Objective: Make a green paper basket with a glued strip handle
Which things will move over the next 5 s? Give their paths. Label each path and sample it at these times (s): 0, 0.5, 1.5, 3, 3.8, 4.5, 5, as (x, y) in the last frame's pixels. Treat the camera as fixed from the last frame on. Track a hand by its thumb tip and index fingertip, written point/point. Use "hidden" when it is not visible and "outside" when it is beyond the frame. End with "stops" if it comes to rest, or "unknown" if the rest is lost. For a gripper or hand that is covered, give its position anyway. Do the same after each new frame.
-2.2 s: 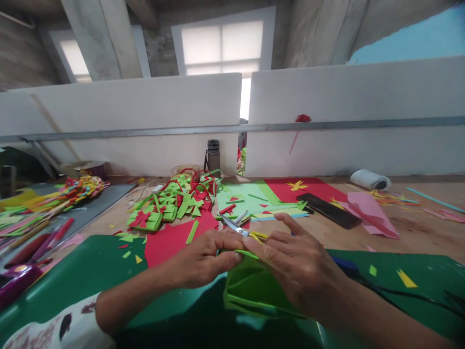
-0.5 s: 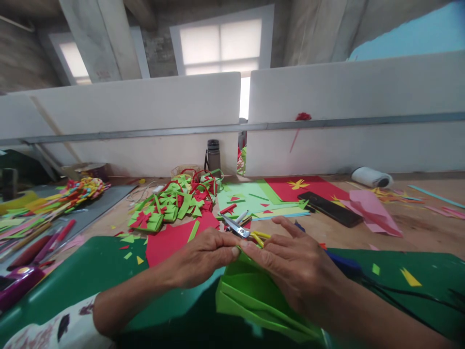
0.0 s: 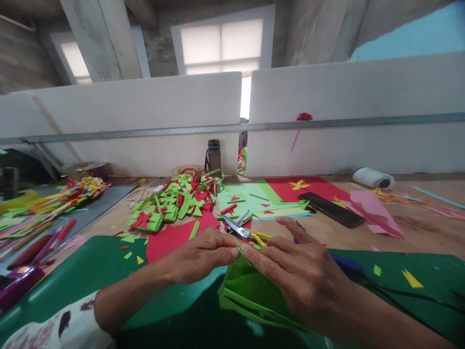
green paper basket with strip handle: (256, 293) (252, 293) (256, 281) (268, 297) stops
left hand: (243, 254)/(257, 263) (239, 255)/(250, 262) (247, 247)/(258, 258) (244, 257)/(248, 265) (240, 256)/(248, 266) (244, 260)/(243, 265) (237, 255)/(244, 263)
right hand: (268, 265)/(242, 249) (270, 272)/(242, 251) (261, 253)/(252, 263) (259, 262)/(263, 275) stops

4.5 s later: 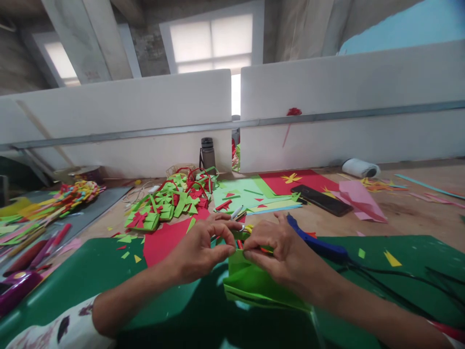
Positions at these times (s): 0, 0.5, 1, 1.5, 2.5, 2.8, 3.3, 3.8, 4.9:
green paper basket with strip handle: (257, 282) (258, 281) (247, 271) (245, 270) (250, 262) (248, 264) (245, 264) (248, 268) (248, 282)
left hand: (235, 250)/(234, 254) (229, 246)/(235, 252) (230, 242)/(238, 249) (240, 255)/(258, 250) (243, 246)/(245, 245) (241, 244)/(241, 250) (240, 241)/(236, 256) (242, 246)/(240, 259) (237, 252)/(245, 268)
right hand: (246, 250)/(247, 263) (247, 250)/(250, 263) (247, 247)/(249, 259) (243, 245)/(242, 253) (259, 235)/(252, 244) (259, 242)/(257, 254) (256, 245)/(249, 252) (254, 243)/(254, 255) (256, 254)/(258, 269)

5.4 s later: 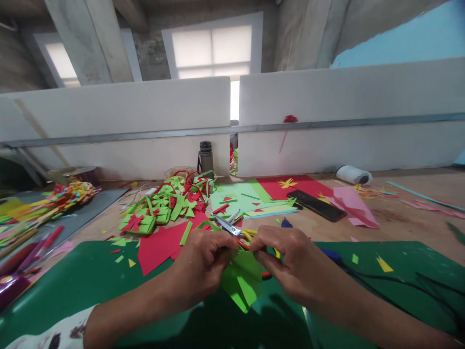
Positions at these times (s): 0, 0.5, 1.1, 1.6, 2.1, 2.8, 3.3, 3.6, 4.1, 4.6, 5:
green paper basket with strip handle: (241, 279) (241, 278) (245, 281) (246, 270) (248, 256) (249, 260) (246, 273) (250, 267) (251, 251) (240, 263) (222, 263)
left hand: (230, 249)/(239, 263) (229, 249)/(237, 263) (238, 253)/(252, 261) (224, 249)/(233, 257) (217, 233)/(225, 241) (226, 241)/(235, 248) (229, 251)/(244, 257) (227, 242)/(237, 251) (224, 252)/(228, 236) (231, 266)/(234, 259) (213, 254)/(216, 247)
right hand: (261, 250)/(253, 261) (264, 252)/(255, 265) (253, 246)/(251, 263) (263, 242)/(262, 259) (269, 226)/(274, 243) (249, 236)/(244, 244) (249, 250)/(239, 258) (259, 241)/(252, 255) (253, 228)/(258, 243) (246, 235)/(244, 242) (243, 242)/(237, 239)

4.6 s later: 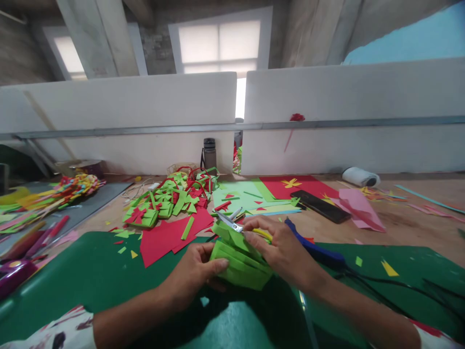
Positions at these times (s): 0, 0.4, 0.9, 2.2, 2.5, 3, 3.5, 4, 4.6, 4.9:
green paper basket with strip handle: (240, 259) (223, 258) (216, 267) (219, 275) (219, 272) (226, 267) (219, 264) (218, 258) (222, 251) (221, 264)
left hand: (232, 262)/(235, 255) (214, 249)/(217, 243) (209, 245)/(206, 234) (210, 262)/(215, 239) (211, 280)/(214, 236) (205, 256)/(197, 239) (212, 258)/(215, 256) (213, 264)/(213, 250) (212, 260)/(216, 256) (205, 256)/(198, 241)
right hand: (248, 232)/(245, 239) (244, 239)/(238, 235) (244, 279)/(227, 237) (238, 285)/(225, 248) (243, 268)/(230, 238) (246, 255)/(237, 230) (234, 268)/(237, 220) (232, 256)/(236, 227) (235, 260)/(229, 254) (235, 270)/(233, 273)

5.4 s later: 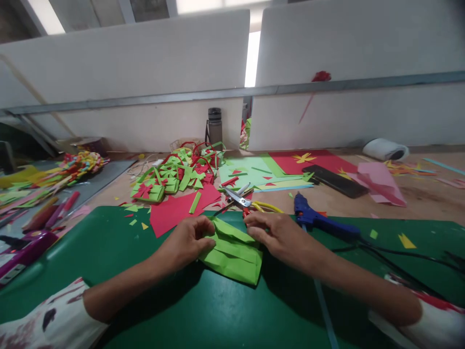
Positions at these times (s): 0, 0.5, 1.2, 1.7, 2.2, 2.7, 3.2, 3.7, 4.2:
green paper basket with strip handle: (233, 252) (235, 258) (237, 271) (236, 274) (232, 272) (230, 259) (225, 242) (225, 232) (235, 227)
left hand: (214, 242)/(214, 237) (219, 252)/(219, 247) (219, 256)/(229, 251) (218, 251)/(226, 247) (214, 249)/(226, 242) (215, 249)/(218, 239) (218, 226)/(229, 225) (226, 220)/(234, 218) (215, 210)/(222, 208)
right hand: (249, 228)/(250, 237) (245, 247)/(238, 242) (243, 250)/(234, 233) (243, 260)/(230, 235) (235, 275)/(236, 265) (242, 259)/(233, 257) (245, 243)/(230, 233) (245, 242)/(229, 228) (283, 207)/(278, 193)

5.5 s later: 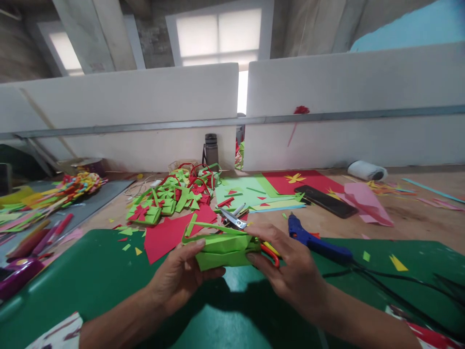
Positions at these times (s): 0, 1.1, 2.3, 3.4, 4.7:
green paper basket with strip handle: (225, 249) (223, 254) (227, 263) (231, 283) (222, 265)
left hand: (207, 241)/(215, 235) (209, 244)/(216, 240) (216, 280)/(231, 266) (230, 312)/(235, 261) (227, 281)/(223, 248)
right hand: (255, 250)/(247, 235) (248, 258)/(237, 239) (242, 270)/(227, 260) (260, 282)/(261, 291) (249, 275)/(242, 271)

